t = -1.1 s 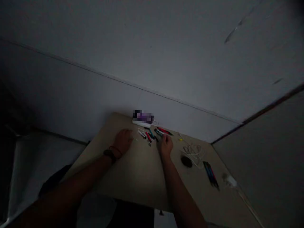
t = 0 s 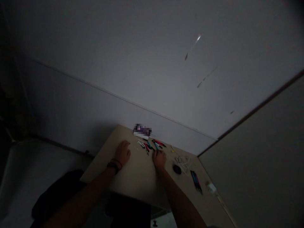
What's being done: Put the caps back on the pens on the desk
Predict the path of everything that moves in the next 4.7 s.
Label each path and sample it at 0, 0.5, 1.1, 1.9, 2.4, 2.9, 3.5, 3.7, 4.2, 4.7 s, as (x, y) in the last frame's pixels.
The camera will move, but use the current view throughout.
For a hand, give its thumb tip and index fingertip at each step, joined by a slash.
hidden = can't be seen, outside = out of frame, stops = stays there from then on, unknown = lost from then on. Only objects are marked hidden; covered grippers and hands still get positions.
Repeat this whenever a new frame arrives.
blue pen: (157, 146) (159, 155) (135, 162) (136, 160) (137, 161) (139, 161) (139, 162) (140, 161) (137, 163) (136, 164)
left hand: (128, 151)/(130, 145) (128, 156)/(132, 148) (133, 161)/(136, 157) (134, 161)/(133, 157) (133, 161)/(133, 160) (135, 162)/(134, 160) (134, 161)/(134, 159) (134, 162)/(134, 161) (134, 166)/(133, 162) (134, 167)/(130, 166)
right hand: (156, 152)/(156, 152) (157, 165)/(157, 160) (139, 163)/(139, 164) (142, 157)/(138, 168) (145, 157)/(139, 168) (145, 158)/(139, 170) (147, 159)/(142, 170) stops

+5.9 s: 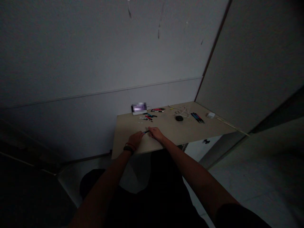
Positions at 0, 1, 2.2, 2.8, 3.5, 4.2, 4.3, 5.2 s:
blue pen: (145, 132) (148, 130) (144, 131) (145, 122) (147, 121) (145, 123) stops
left hand: (143, 135)/(142, 137) (144, 135)/(142, 134) (141, 132)/(139, 132) (145, 123)/(146, 123) stops
right hand: (147, 126)/(151, 136) (154, 123)/(156, 131) (148, 125)/(152, 133) (149, 117)/(152, 122) (150, 116)/(154, 122) (151, 115)/(153, 119) (152, 115)/(153, 117) (155, 119)/(154, 121)

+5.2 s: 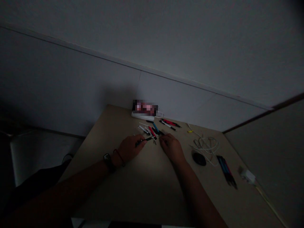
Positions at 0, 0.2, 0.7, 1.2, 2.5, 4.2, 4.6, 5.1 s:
blue pen: (143, 141) (143, 141) (143, 140) (147, 146) (151, 148) (150, 147) (151, 153) (147, 149)
left hand: (146, 142)/(145, 143) (146, 142)/(145, 144) (146, 142)/(145, 143) (150, 150)/(150, 147) (151, 149)/(148, 156) (149, 149)/(147, 154) (153, 148)/(148, 159) (150, 152)/(147, 150)
right hand: (162, 140)/(159, 140) (160, 140)/(157, 139) (161, 137)/(162, 145) (153, 141)/(155, 153) (155, 142)/(153, 154) (156, 141)/(157, 155) (158, 146)/(158, 160) (154, 143)/(156, 156)

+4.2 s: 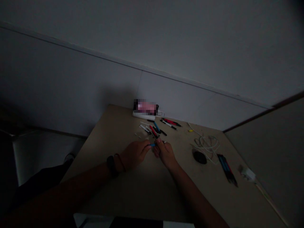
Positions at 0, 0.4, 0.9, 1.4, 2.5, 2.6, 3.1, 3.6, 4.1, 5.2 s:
right hand: (158, 139)/(158, 154) (159, 144)/(159, 158) (155, 142)/(157, 154) (154, 142)/(155, 153) (154, 142)/(156, 150) (154, 142)/(157, 150) (154, 143)/(156, 151) (156, 140)/(159, 151) (154, 143)/(155, 145) (153, 141)/(158, 150)

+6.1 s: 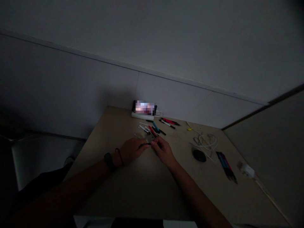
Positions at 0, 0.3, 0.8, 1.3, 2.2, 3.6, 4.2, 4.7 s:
black pen grip section: (149, 144) (149, 143) (149, 144) (151, 142) (157, 138) (161, 135) (163, 132) hidden
right hand: (151, 142)/(154, 147) (151, 143)/(152, 143) (152, 142)/(154, 145) (154, 140)/(155, 141) (159, 138)/(158, 138) (165, 134)/(164, 134) (166, 133)/(166, 132) (160, 138)/(157, 133)

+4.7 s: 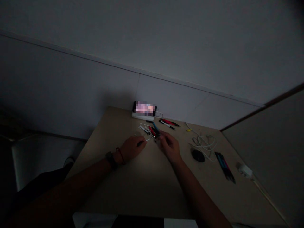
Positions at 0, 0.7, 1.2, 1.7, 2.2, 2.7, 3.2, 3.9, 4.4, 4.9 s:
blue pen: (141, 143) (140, 142) (140, 141) (140, 142) (139, 138) (147, 142) (150, 145) stops
white ink refill: (148, 140) (150, 137) (149, 137) (152, 137) (153, 129) (150, 126) stops
left hand: (146, 143)/(143, 148) (146, 142)/(142, 147) (146, 141)/(144, 147) (147, 142)/(144, 148) (145, 136)/(145, 143) (146, 142)/(152, 138) (148, 146)/(149, 146) (148, 141)/(144, 133) (150, 141)/(149, 138) (148, 138)/(148, 135)
right hand: (160, 137)/(157, 133) (157, 138)/(159, 127) (153, 144)/(150, 135) (158, 138)/(155, 133) (157, 138)/(155, 134) (151, 139)/(145, 149) (151, 139)/(150, 151) (152, 138)/(153, 150) (152, 138)/(151, 150) (151, 140)/(149, 147)

